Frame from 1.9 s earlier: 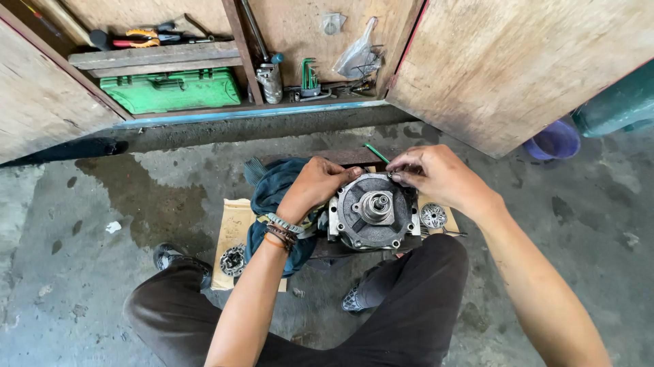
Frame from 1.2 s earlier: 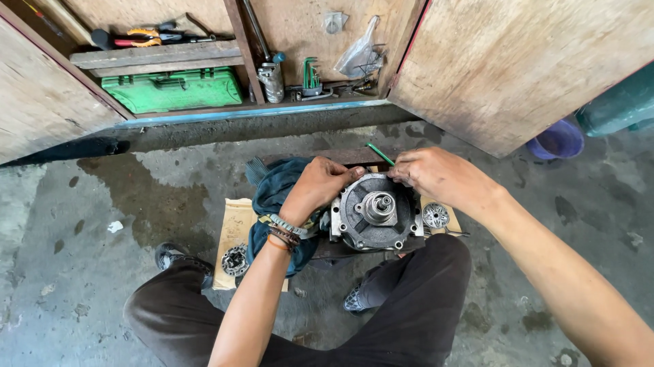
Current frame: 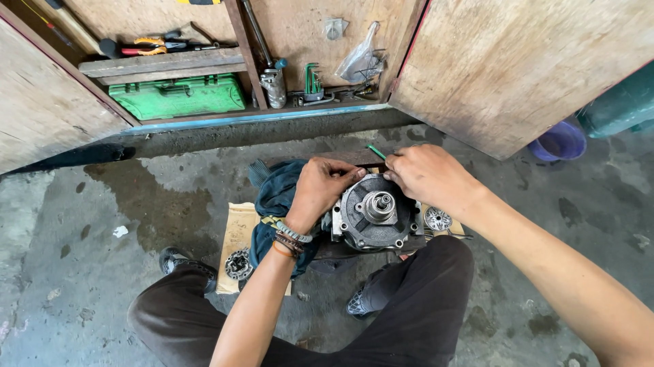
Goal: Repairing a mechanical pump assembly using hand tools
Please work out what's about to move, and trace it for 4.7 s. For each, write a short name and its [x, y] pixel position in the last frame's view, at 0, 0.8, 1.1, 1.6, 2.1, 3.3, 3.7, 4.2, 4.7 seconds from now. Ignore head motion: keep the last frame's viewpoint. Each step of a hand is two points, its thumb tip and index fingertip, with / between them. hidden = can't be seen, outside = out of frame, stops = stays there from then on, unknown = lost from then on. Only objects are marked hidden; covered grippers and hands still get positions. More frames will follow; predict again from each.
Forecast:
left hand: [360, 175]/[358, 173] [358, 171]/[358, 172] [359, 173]/[358, 172] [358, 174]/[359, 174] [358, 175]/[359, 174] [311, 123]/[341, 127] [312, 116]/[344, 123] [329, 119]/[344, 143] [321, 130]/[333, 139]
right hand: [391, 174]/[401, 174] [388, 164]/[410, 175] [398, 168]/[398, 166] [404, 174]/[404, 175] [395, 172]/[393, 169] [336, 175]/[334, 158] [337, 170]/[331, 151] [340, 165]/[338, 152] [385, 166]/[376, 155]

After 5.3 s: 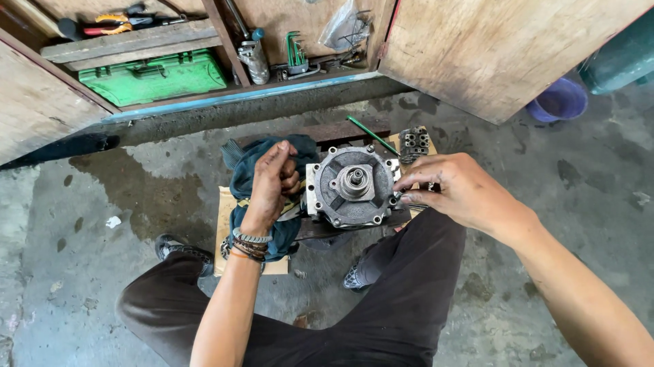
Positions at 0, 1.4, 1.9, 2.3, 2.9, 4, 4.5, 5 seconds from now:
left hand: [283, 143]/[292, 153] [320, 172]/[323, 163] [319, 172]/[322, 162] [320, 174]/[324, 163] [320, 172]/[322, 163] [322, 171]/[325, 162] [249, 148]/[293, 143] [237, 151]/[289, 135]
right hand: [402, 199]/[393, 189] [399, 206]/[402, 205] [403, 213]/[405, 192] [402, 205]/[404, 202] [403, 207]/[403, 188] [388, 192]/[414, 203] [366, 184]/[369, 170] [292, 188]/[295, 173]

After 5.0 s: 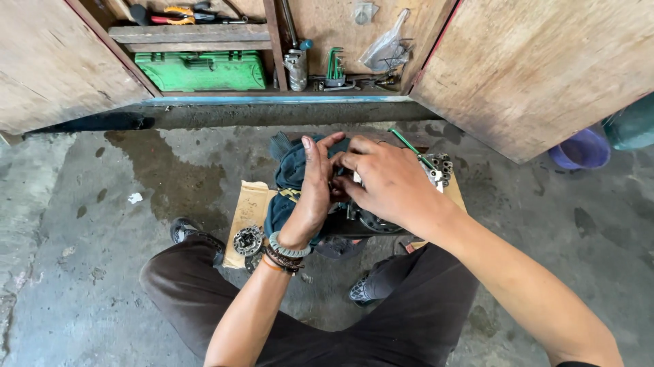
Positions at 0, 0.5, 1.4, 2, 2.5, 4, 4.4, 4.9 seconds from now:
left hand: [300, 140]/[342, 133] [328, 138]/[350, 148] [366, 179]/[370, 171] [370, 176]/[375, 168] [366, 175]/[375, 165] [379, 170]/[383, 161] stops
right hand: [343, 182]/[347, 168] [365, 149]/[360, 144] [372, 171]/[377, 166] [380, 171]/[390, 169] [381, 172]/[392, 173] [386, 164]/[398, 157] [388, 164]/[400, 168] [381, 163]/[406, 162]

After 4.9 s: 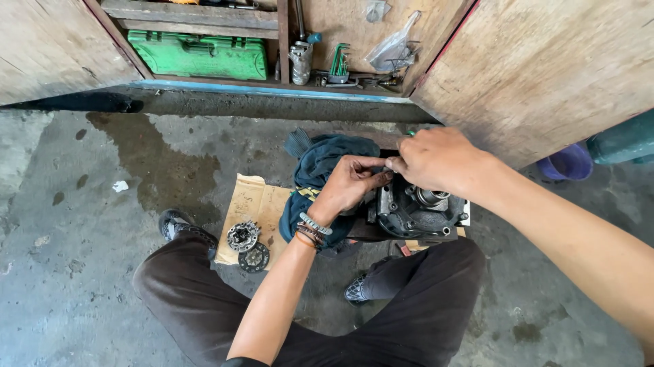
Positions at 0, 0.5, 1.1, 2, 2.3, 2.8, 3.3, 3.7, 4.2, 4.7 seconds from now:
short steel bolt: hidden hidden hidden hidden hidden [333, 244] [346, 262] [399, 223] [457, 180] [452, 184]
left hand: [392, 178]/[395, 165] [390, 176]/[396, 164] [388, 179]/[393, 165] [333, 160]/[354, 157] [323, 202]/[340, 197] [315, 211]/[336, 208] [329, 231]/[334, 210] [343, 224]/[325, 193] [345, 211]/[332, 179] [362, 207]/[358, 176]
right hand: [394, 165]/[417, 166] [395, 166]/[404, 166] [398, 177]/[405, 180] [444, 160]/[453, 157] [371, 270]/[372, 251] [353, 258]/[360, 233] [351, 271]/[353, 258] [476, 215]/[482, 197] [462, 185]/[459, 179] [460, 190]/[455, 184]

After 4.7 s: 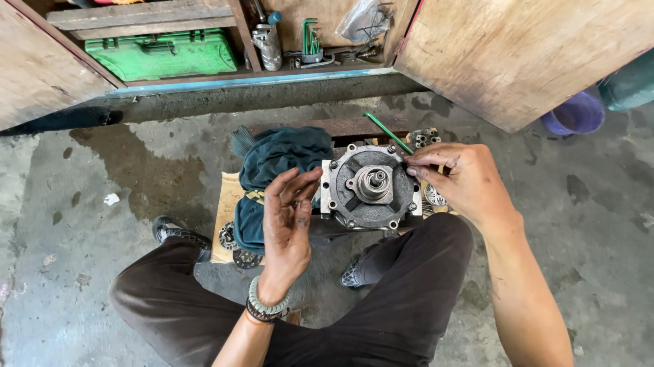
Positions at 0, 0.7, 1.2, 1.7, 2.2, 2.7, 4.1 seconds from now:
left hand: [306, 201]/[294, 170] [305, 199]/[303, 172] [322, 203]/[302, 162] [319, 199]/[312, 138] [320, 224]/[311, 179] [328, 216]/[323, 199] [224, 241]/[213, 223]
right hand: [415, 170]/[409, 164] [412, 170]/[411, 166] [399, 162]/[394, 133] [335, 204]/[332, 192] [339, 195]/[335, 198] [337, 203]/[347, 203] [325, 186]/[365, 166]

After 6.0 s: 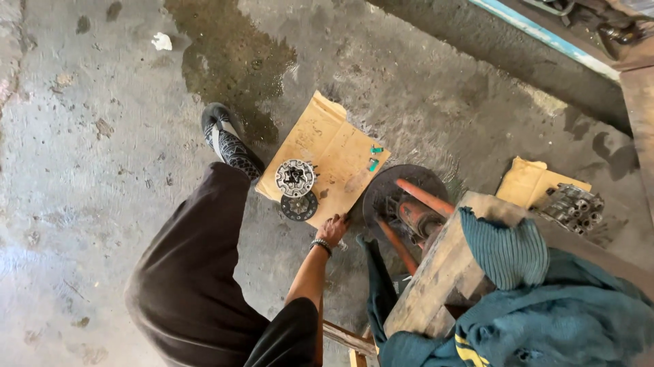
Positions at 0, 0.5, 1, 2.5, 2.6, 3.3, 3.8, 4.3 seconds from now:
left hand: [343, 222]/[349, 219] [344, 219]/[349, 213] [347, 219]/[342, 218] outside outside outside outside outside

